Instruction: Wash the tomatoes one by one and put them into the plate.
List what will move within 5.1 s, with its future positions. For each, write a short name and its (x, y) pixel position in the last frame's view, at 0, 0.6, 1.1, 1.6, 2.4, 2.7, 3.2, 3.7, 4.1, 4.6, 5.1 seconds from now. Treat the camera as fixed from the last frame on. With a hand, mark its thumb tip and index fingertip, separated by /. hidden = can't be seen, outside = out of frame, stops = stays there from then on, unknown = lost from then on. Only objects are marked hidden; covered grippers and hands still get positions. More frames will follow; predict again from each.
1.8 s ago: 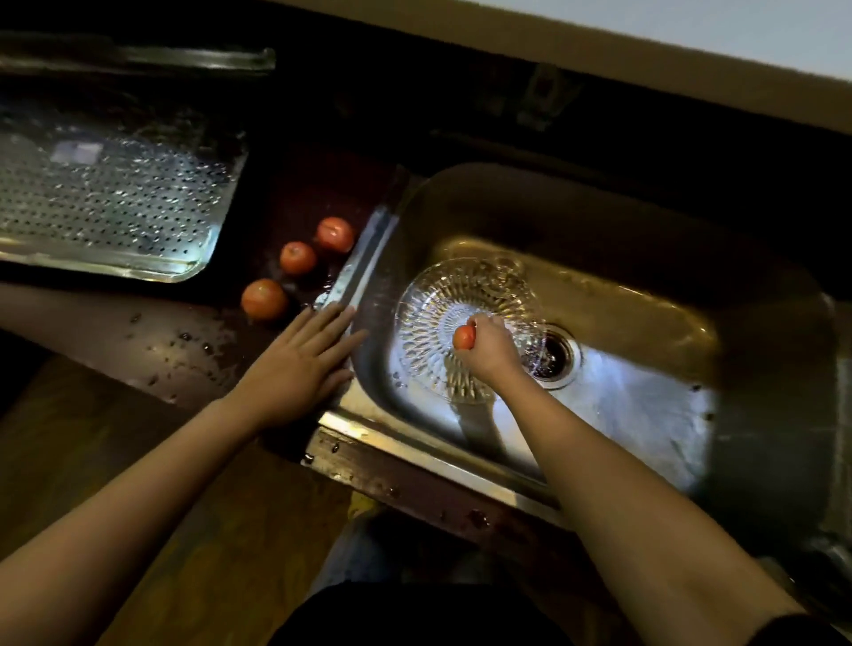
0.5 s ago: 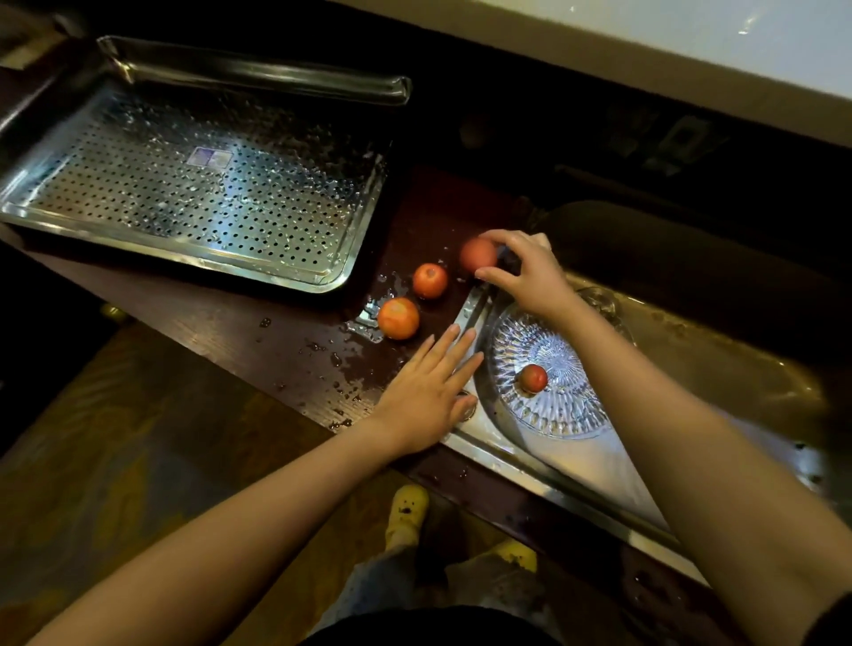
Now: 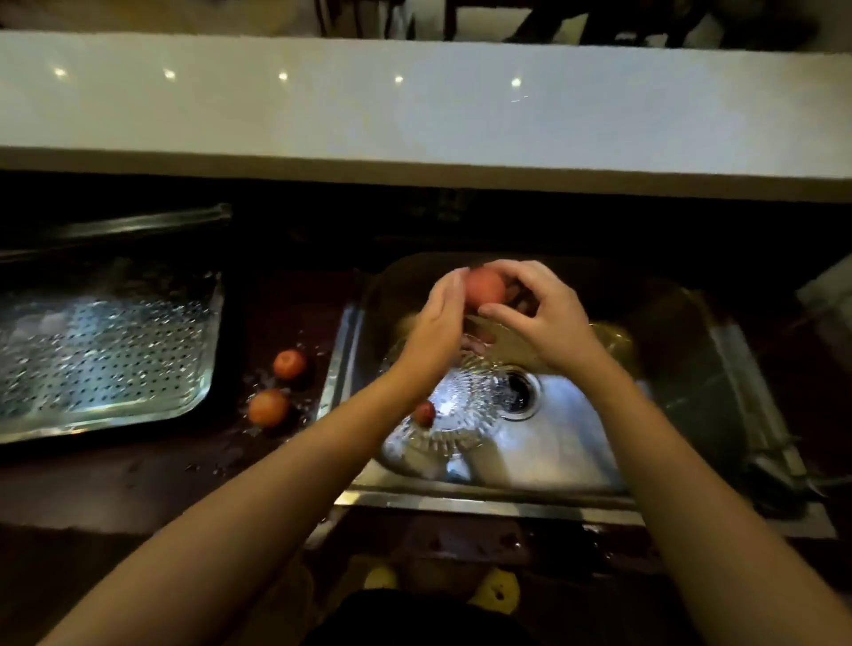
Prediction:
red tomato: (483, 288) (790, 352) (793, 347) hidden hidden hidden (743, 359) (684, 368) (569, 370) (458, 384) (443, 388)
left hand: (459, 278)/(477, 274) (760, 335)/(779, 335) (774, 331)/(783, 341) (778, 296)/(800, 327) (814, 294)/(782, 318) (800, 299)/(767, 324) (731, 346)/(738, 335) (659, 392)/(664, 354) (528, 384)/(533, 353) (365, 435)/(351, 408) (359, 436)/(346, 400)
right hand: (479, 313)/(481, 271) (813, 338)/(778, 320) (806, 335)/(779, 321) (800, 305)/(764, 303) (821, 309)/(758, 328) (802, 319)/(750, 327) (731, 332)/(704, 349) (644, 374)/(653, 355) (538, 380)/(540, 359) (450, 396)/(451, 371) (440, 402)/(442, 372)

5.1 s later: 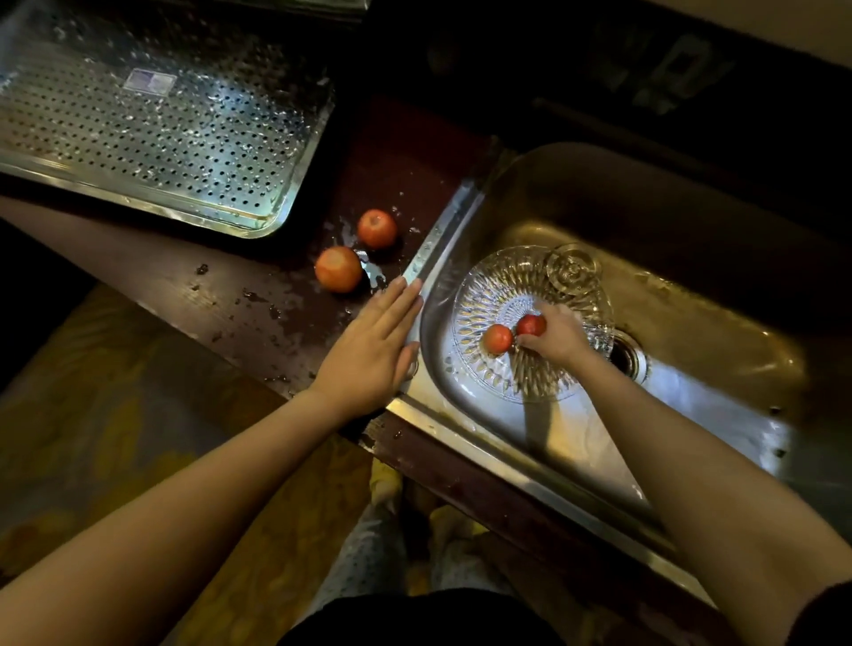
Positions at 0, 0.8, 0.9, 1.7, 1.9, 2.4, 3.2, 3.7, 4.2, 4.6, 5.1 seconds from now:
red tomato: (377, 229) (375, 226) (382, 217) outside outside outside hidden hidden hidden hidden hidden
left hand: (417, 341)/(418, 296) (424, 347)/(418, 293) (429, 352)/(419, 291) outside/(851, 344) outside outside outside outside outside outside outside
right hand: (517, 337)/(534, 304) (380, 236)/(373, 201) (386, 232)/(385, 195) outside outside outside outside outside outside outside outside

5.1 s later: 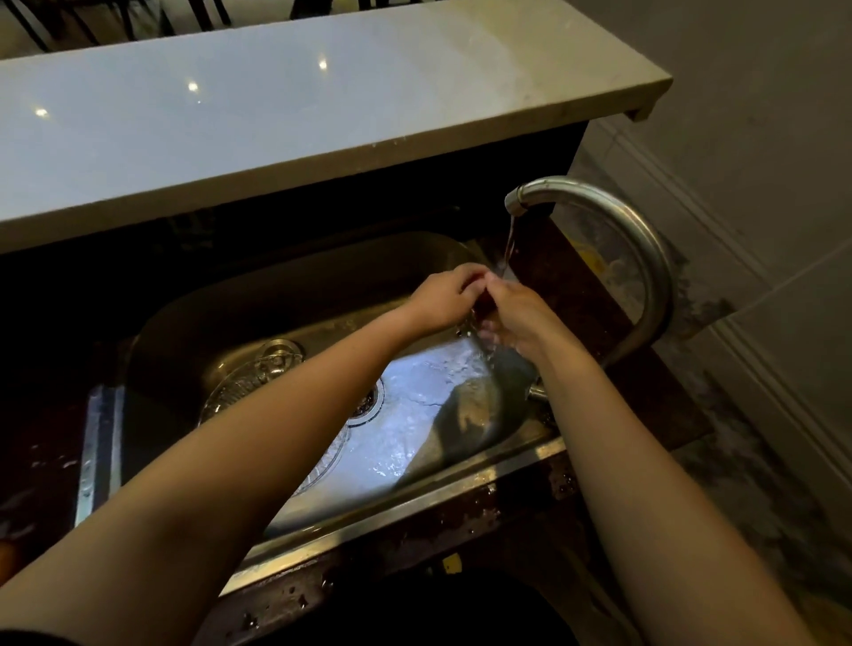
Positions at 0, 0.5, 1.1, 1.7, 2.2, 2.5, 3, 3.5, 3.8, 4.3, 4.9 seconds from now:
red tomato: hidden (368, 361) (302, 430) (303, 435) (303, 435) (303, 435) (303, 435) (303, 435) hidden hidden hidden
larger orange tomato: (4, 559) (4, 559) (4, 559) (4, 559) outside (68, 477) (383, 353) (493, 315) (486, 314) hidden hidden
left hand: (483, 282)/(488, 268) (329, 382)/(329, 350) (152, 566)/(136, 542) (147, 565)/(118, 538) (150, 561)/(102, 527) (71, 551)/(82, 510) (352, 338)/(374, 345) (476, 299)/(489, 306) (486, 281)/(508, 295) (498, 265)/(516, 279) (509, 249)/(526, 272)
right hand: (485, 276)/(476, 284) (353, 375)/(364, 352) (297, 440)/(299, 416) (96, 466)/(86, 430) outside (47, 513)/(25, 470) (365, 378)/(364, 329) (475, 325)/(495, 282) (486, 289)/(479, 274) (505, 266)/(496, 267) (520, 242)/(512, 263)

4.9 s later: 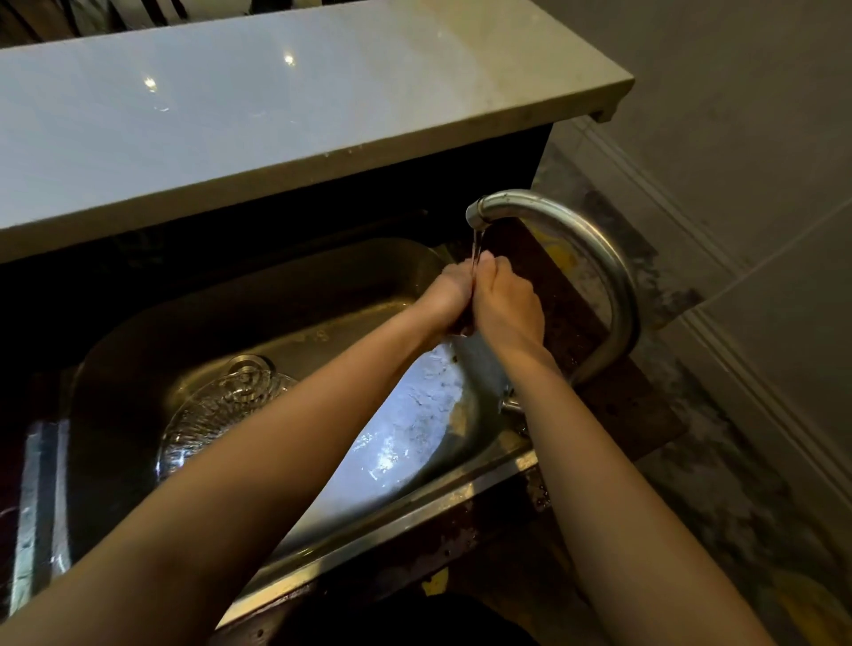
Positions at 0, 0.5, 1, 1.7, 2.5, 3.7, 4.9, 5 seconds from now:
larger orange tomato: hidden hidden (472, 278) (447, 286) (472, 284) (482, 286) (446, 338) (424, 352)
metal faucet handle: (510, 402) (510, 402) (510, 402) (510, 402) (510, 402) (516, 370) (520, 374) (522, 376)
left hand: (476, 259)/(494, 282) (475, 248)/(486, 289) (466, 247)/(489, 270) (459, 304)/(451, 251) (476, 308)/(473, 249) (486, 264)/(489, 277) (456, 312)/(451, 322) (433, 324)/(431, 337)
right hand: (487, 252)/(480, 272) (480, 255)/(473, 275) (493, 250)/(477, 261) (452, 256)/(437, 265) (490, 260)/(473, 269) (516, 374)/(503, 373) (511, 392)/(498, 386) (507, 397)/(497, 386)

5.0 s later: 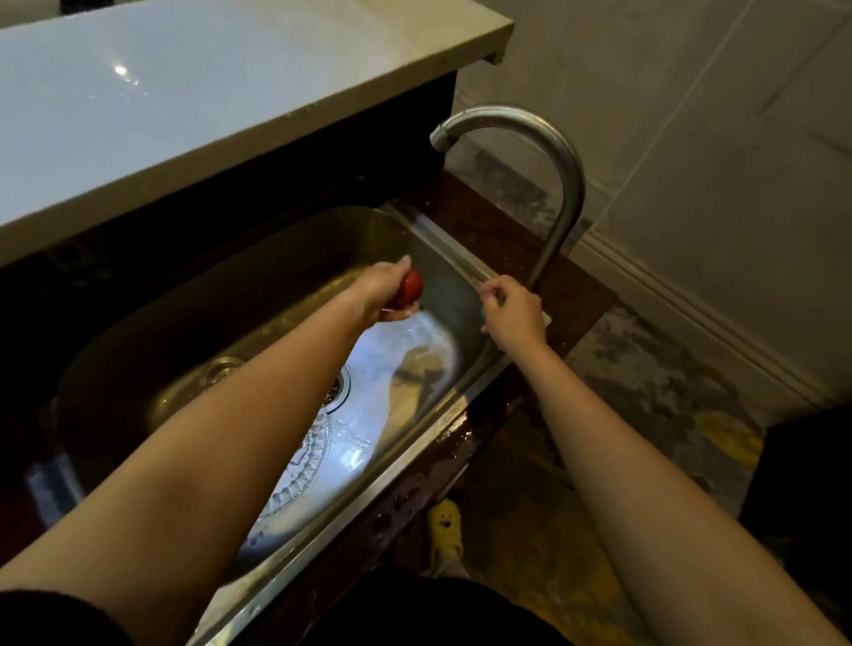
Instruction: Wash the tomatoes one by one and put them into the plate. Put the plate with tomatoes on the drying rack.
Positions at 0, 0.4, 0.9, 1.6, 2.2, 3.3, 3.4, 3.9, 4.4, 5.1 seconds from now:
red tomato: hidden (283, 428) (283, 428) (283, 428) (256, 389) outside outside outside outside outside
larger orange tomato: (409, 286) (265, 363) (242, 413) (234, 399) (198, 377) outside outside outside outside outside
clear glass plate: (264, 450) (264, 450) (264, 450) (238, 427) (211, 406) outside outside outside outside outside
metal faucet handle: (490, 290) (514, 301) (514, 301) (514, 301) (514, 301) hidden hidden hidden hidden hidden
left hand: (411, 257)/(411, 272) (286, 363)/(269, 353) (249, 420)/(248, 394) (278, 403)/(265, 397) (235, 370)/(243, 362) outside outside outside outside outside
right hand: (491, 296)/(479, 293) (460, 303)/(450, 285) (332, 409)/(336, 418) (295, 374)/(294, 400) (268, 335)/(271, 355) outside outside outside outside outside

